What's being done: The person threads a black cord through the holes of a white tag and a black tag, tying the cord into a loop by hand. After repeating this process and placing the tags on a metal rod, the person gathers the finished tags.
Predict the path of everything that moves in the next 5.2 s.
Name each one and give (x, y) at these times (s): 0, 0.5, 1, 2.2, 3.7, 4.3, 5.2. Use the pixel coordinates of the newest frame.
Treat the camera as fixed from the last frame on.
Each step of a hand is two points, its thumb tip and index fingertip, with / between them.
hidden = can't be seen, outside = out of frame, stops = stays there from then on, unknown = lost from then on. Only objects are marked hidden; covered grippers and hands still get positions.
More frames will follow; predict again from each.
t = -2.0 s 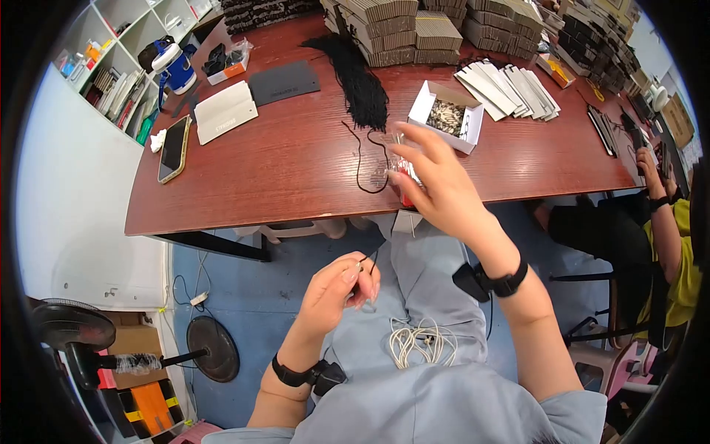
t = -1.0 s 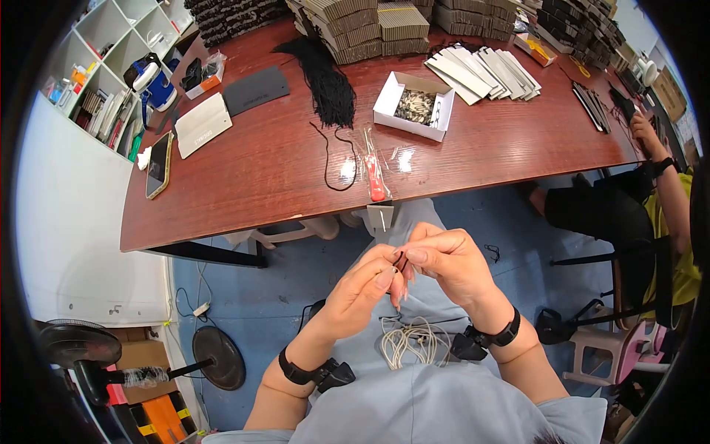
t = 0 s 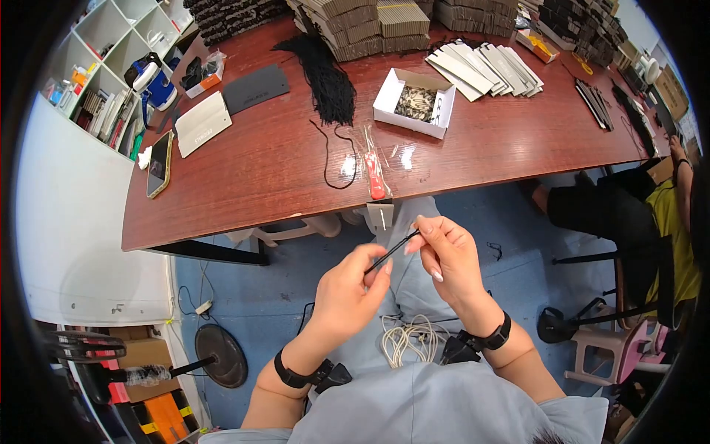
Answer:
black cord: (393, 251) (391, 278) (400, 284) (410, 280) (404, 246) (386, 279) (392, 269)
left hand: (389, 269)/(381, 251) (390, 282)/(394, 249) (398, 285)/(399, 281) (391, 299)/(397, 289) (381, 273)/(392, 253) (373, 261)/(396, 242) (385, 276)/(388, 267)
right hand: (425, 222)/(414, 231) (415, 264)/(412, 260) (403, 264)/(404, 275) (433, 222)/(402, 243) (427, 223)/(421, 220) (388, 298)/(377, 251) (402, 276)/(403, 261)

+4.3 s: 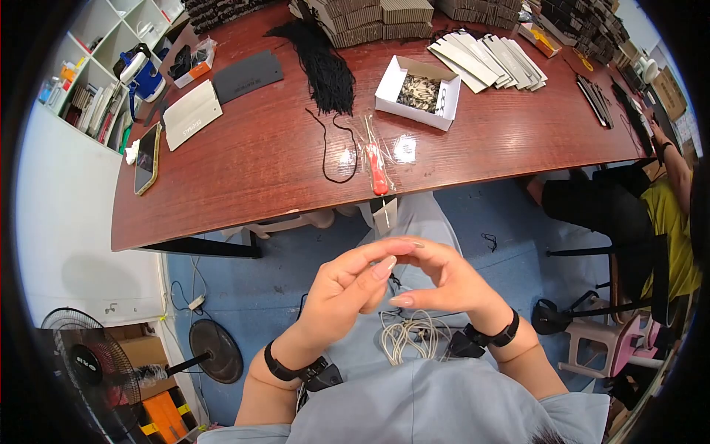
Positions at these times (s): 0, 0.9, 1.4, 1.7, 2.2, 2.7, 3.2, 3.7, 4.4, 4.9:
black cord: (395, 282) (400, 271) (411, 296) (405, 299) (420, 243) (394, 222) (396, 241) (406, 236) (393, 256) (438, 229)
white paper tag: (385, 216) (385, 216) (385, 216) (385, 216) (387, 220) (383, 214) (403, 255) (392, 264) (388, 287) (385, 300)
black paper tag: hidden hidden hidden hidden hidden hidden (407, 259) (398, 274) (395, 304) (382, 316)
left hand: (382, 264)/(405, 243) (392, 279)/(396, 269) (389, 303)/(392, 296) (396, 292)/(405, 283) (390, 227)/(378, 208) (379, 215)/(384, 208) (385, 263)/(395, 250) (384, 270)/(385, 258) (387, 278)/(390, 270) (383, 290)/(382, 284)
right hand: (395, 302)/(384, 252) (411, 279)/(412, 263) (433, 298)/(436, 290) (415, 304)/(409, 268) (434, 258)/(420, 273) (410, 227)/(402, 235) (402, 232)/(391, 229) (420, 219)/(415, 217) (421, 276)/(402, 226) (473, 197)/(488, 198)

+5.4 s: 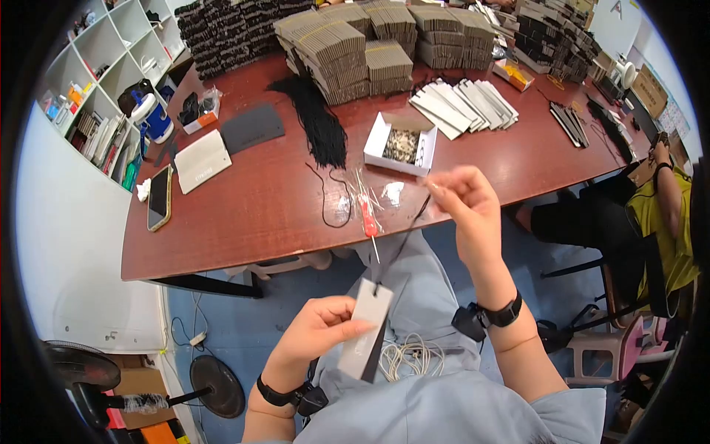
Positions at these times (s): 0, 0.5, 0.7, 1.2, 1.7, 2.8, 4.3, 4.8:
black cord: (404, 240) (310, 183) (306, 162) (285, 175) (318, 162) hidden hidden hidden
white paper tag: (365, 329) (330, 229) (324, 207) (286, 196) (358, 197) (445, 157) (445, 113) (445, 113)
black paper tag: (376, 351) (357, 206) (355, 171) (334, 208) (381, 190) (475, 166) hidden hidden
bunch of black tags: (262, 124) (262, 124) (262, 124) (262, 124) (262, 124) (262, 124) (264, 124) (281, 102)
left hand: (367, 322)/(373, 319) (319, 222)/(324, 219) (309, 200)/(318, 196) (280, 203)/(277, 205) (294, 162)/(334, 152) (343, 152)/(363, 145) (249, 139)/(249, 116) (279, 119)/(264, 117)
right hand: (439, 185)/(451, 186) (381, 209)/(378, 222) (381, 170)/(380, 183) (343, 216)/(338, 206) (394, 206)/(382, 201) (461, 185)/(451, 148) (454, 128)/(447, 93) (473, 191)/(471, 165)

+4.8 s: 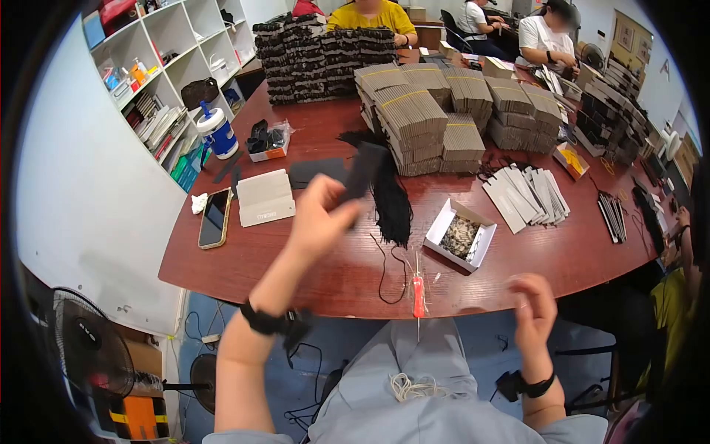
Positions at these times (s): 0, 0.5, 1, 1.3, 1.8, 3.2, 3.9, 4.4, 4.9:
bunch of black tags: (362, 178) (471, 341) (483, 349) (451, 362) (448, 378) (457, 333) (457, 334) (452, 338) (453, 332)
bunch of white tags: (264, 198) (264, 198) (263, 196) (295, 264) (375, 357) (377, 346) (372, 348) (364, 350) (361, 356)
left hand: (361, 203)/(346, 196) (367, 317)/(371, 295) (261, 215)/(264, 204) (296, 274)/(301, 261) (395, 378)/(387, 359) (395, 362)/(392, 348) (402, 363)/(396, 351) (398, 357)/(391, 356) (397, 365)/(387, 359)
right hand: (513, 303)/(518, 280) (447, 353)/(454, 345) (463, 357)/(471, 352) (438, 378)/(443, 361) (432, 397)/(442, 386) (434, 341)/(440, 331) (434, 342)/(441, 330) (430, 347)/(436, 336) (433, 341)/(438, 332)

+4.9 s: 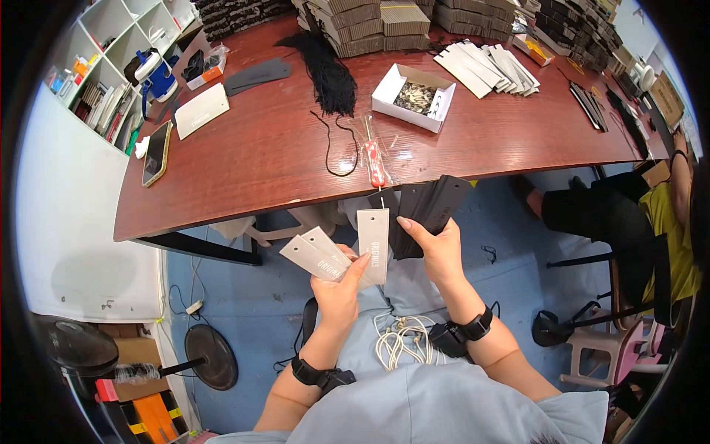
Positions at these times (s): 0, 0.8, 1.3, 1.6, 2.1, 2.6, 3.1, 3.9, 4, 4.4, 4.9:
bunch of black tags: (430, 211) (434, 216) (429, 239) (430, 238) (435, 238) (434, 231) (432, 232) (437, 221) (436, 218) (429, 210) (432, 208)
bunch of white tags: (318, 255) (319, 254) (322, 265) (323, 264) (321, 266) (332, 257) (329, 255) (323, 236) (320, 237) (324, 249) (333, 227)
left hand: (366, 259)/(351, 252) (361, 256)/(351, 254) (367, 273)/(355, 270) (368, 271)/(358, 266) (369, 268)/(358, 263) (374, 259)/(363, 256) (370, 256)/(360, 254) (364, 240)/(355, 236) (360, 241)/(349, 237) (360, 257)/(353, 253) (372, 238)/(364, 234)
right hand: (406, 220)/(410, 209) (407, 223)/(413, 213) (398, 256)/(399, 241) (398, 255)/(400, 240) (398, 252)/(402, 236) (402, 242)/(409, 227) (397, 242)/(403, 228) (399, 232)/(404, 228) (399, 228)/(404, 225) (397, 218)/(402, 214) (403, 216)/(406, 210)

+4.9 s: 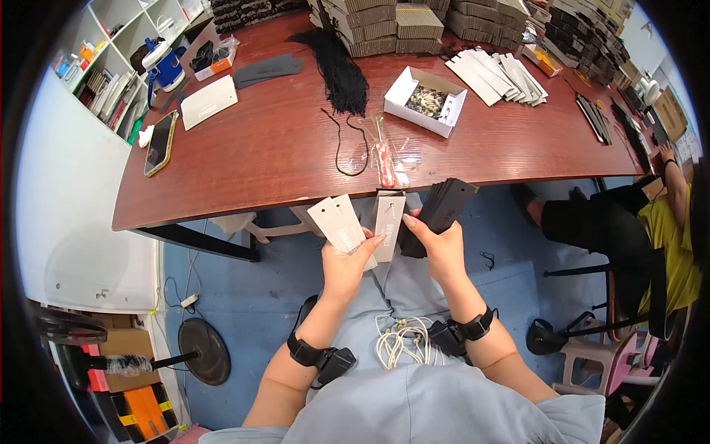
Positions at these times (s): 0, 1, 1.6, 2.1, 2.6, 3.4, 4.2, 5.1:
bunch of black tags: (439, 212) (426, 228) (440, 226) (448, 225) (446, 218) (442, 209) (446, 231) (440, 208)
bunch of white tags: (339, 226) (339, 238) (345, 247) (346, 251) (365, 240) (359, 239) (352, 222) (334, 233)
left hand: (379, 239)/(371, 235) (353, 244)/(340, 237) (353, 257)/(347, 240) (356, 262)/(350, 241) (378, 256)/(370, 235) (373, 251)/(359, 232) (372, 234)/(357, 217) (353, 239)/(343, 225)
right hand: (410, 218)/(414, 213) (401, 238)/(404, 225) (408, 236)/(412, 228) (415, 229)/(418, 223) unknown

